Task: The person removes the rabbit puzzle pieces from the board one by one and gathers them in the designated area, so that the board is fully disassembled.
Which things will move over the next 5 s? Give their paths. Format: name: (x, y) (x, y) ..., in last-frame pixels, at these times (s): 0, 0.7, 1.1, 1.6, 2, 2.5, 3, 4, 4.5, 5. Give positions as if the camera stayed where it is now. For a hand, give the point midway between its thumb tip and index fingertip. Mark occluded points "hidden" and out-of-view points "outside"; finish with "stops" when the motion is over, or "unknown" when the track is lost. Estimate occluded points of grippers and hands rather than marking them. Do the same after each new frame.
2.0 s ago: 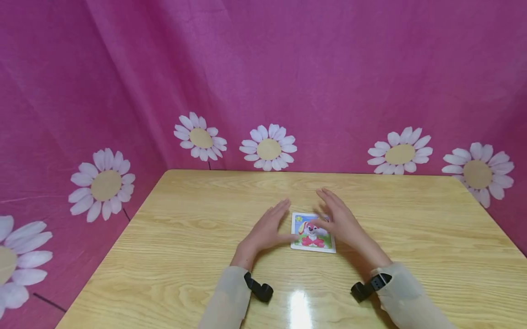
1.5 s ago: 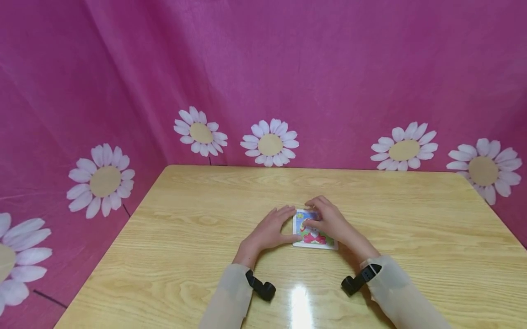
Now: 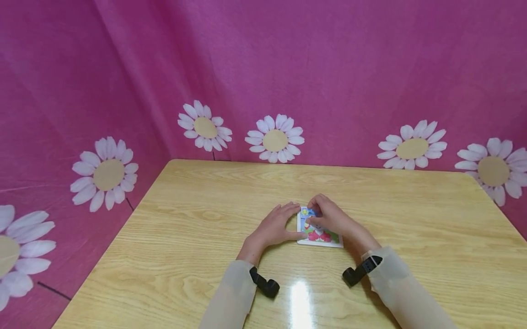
blue puzzle piece with yellow-green motif: (306, 213) (305, 213) (309, 211) (322, 213) (333, 214) (346, 215) (353, 216) (353, 217) (352, 218) hidden
right hand: (309, 211) (311, 208) (315, 208) (327, 209) (338, 209) (352, 211) (358, 212) (356, 213) (353, 212) (333, 212)

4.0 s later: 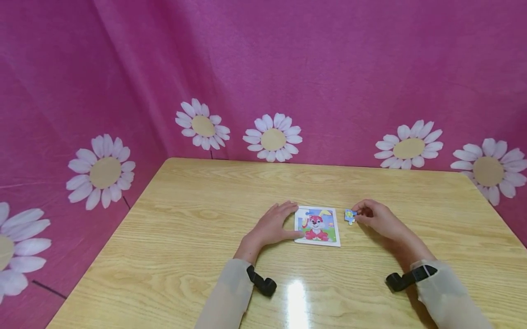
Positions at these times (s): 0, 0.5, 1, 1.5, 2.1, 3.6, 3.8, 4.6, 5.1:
blue puzzle piece with red rabbit forehead: (315, 213) (315, 213) (315, 213) (315, 213) (313, 213) (315, 212) (319, 212) (348, 215) (362, 216)
right hand: (353, 212) (351, 211) (331, 211) (319, 212) (319, 210) (322, 208) (326, 208) (354, 211) (368, 213)

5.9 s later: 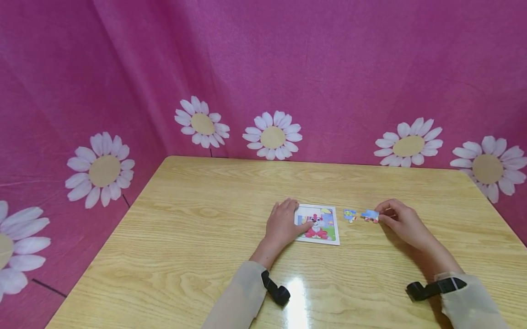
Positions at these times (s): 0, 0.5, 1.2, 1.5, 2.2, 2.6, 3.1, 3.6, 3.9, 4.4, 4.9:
blue puzzle piece with pale yellow ear: (328, 213) (328, 213) (328, 213) (328, 213) (328, 213) (327, 212) (326, 212) (327, 212) (330, 212) (345, 213) (359, 214)
right hand: (377, 211) (376, 211) (373, 210) (360, 211) (328, 212) (328, 212) (328, 211) (329, 208) (333, 207) (347, 207) (362, 209)

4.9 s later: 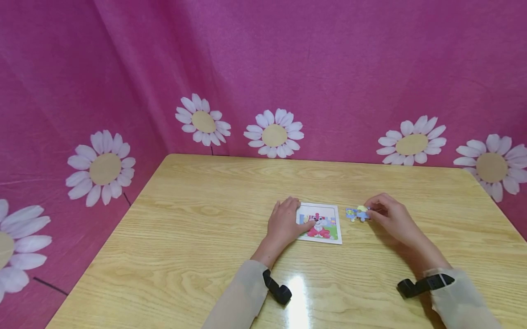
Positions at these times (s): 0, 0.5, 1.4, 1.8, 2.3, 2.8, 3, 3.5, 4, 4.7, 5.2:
blue puzzle piece with pale yellow ear: (361, 213) (375, 214) (394, 217) stops
right hand: (364, 208) (378, 209) (397, 211) (396, 211) (393, 210) (392, 211) (391, 211) (370, 209) (337, 211) (312, 217) (312, 216)

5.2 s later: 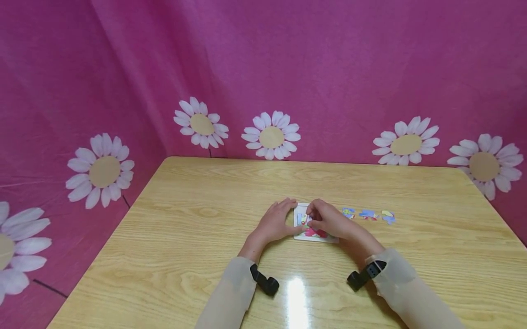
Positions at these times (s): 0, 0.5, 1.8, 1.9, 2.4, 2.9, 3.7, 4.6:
blue puzzle piece with drooping rabbit ear: (302, 218) (302, 219) (345, 224) (347, 224) (353, 227) (354, 229) (352, 229) hidden
right hand: (309, 216) (311, 213) (353, 219) (355, 219) (361, 221) (361, 224) (358, 222) (320, 218)

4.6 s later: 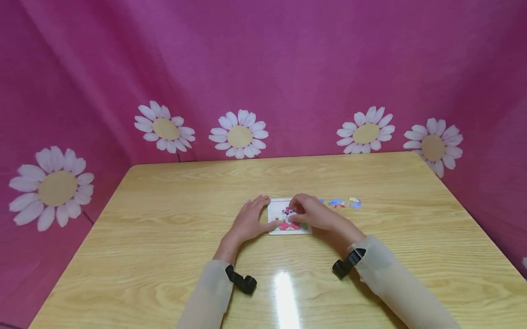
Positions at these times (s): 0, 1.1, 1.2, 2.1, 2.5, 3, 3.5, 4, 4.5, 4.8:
puzzle piece with rabbit face: (287, 213) (287, 212) (288, 212) (309, 213) (328, 213) (344, 214) (343, 214) (343, 216) (344, 220) hidden
right hand: (292, 211) (290, 209) (290, 209) (312, 207) (332, 206) (346, 207) (346, 208) (345, 210) (339, 208) (320, 209)

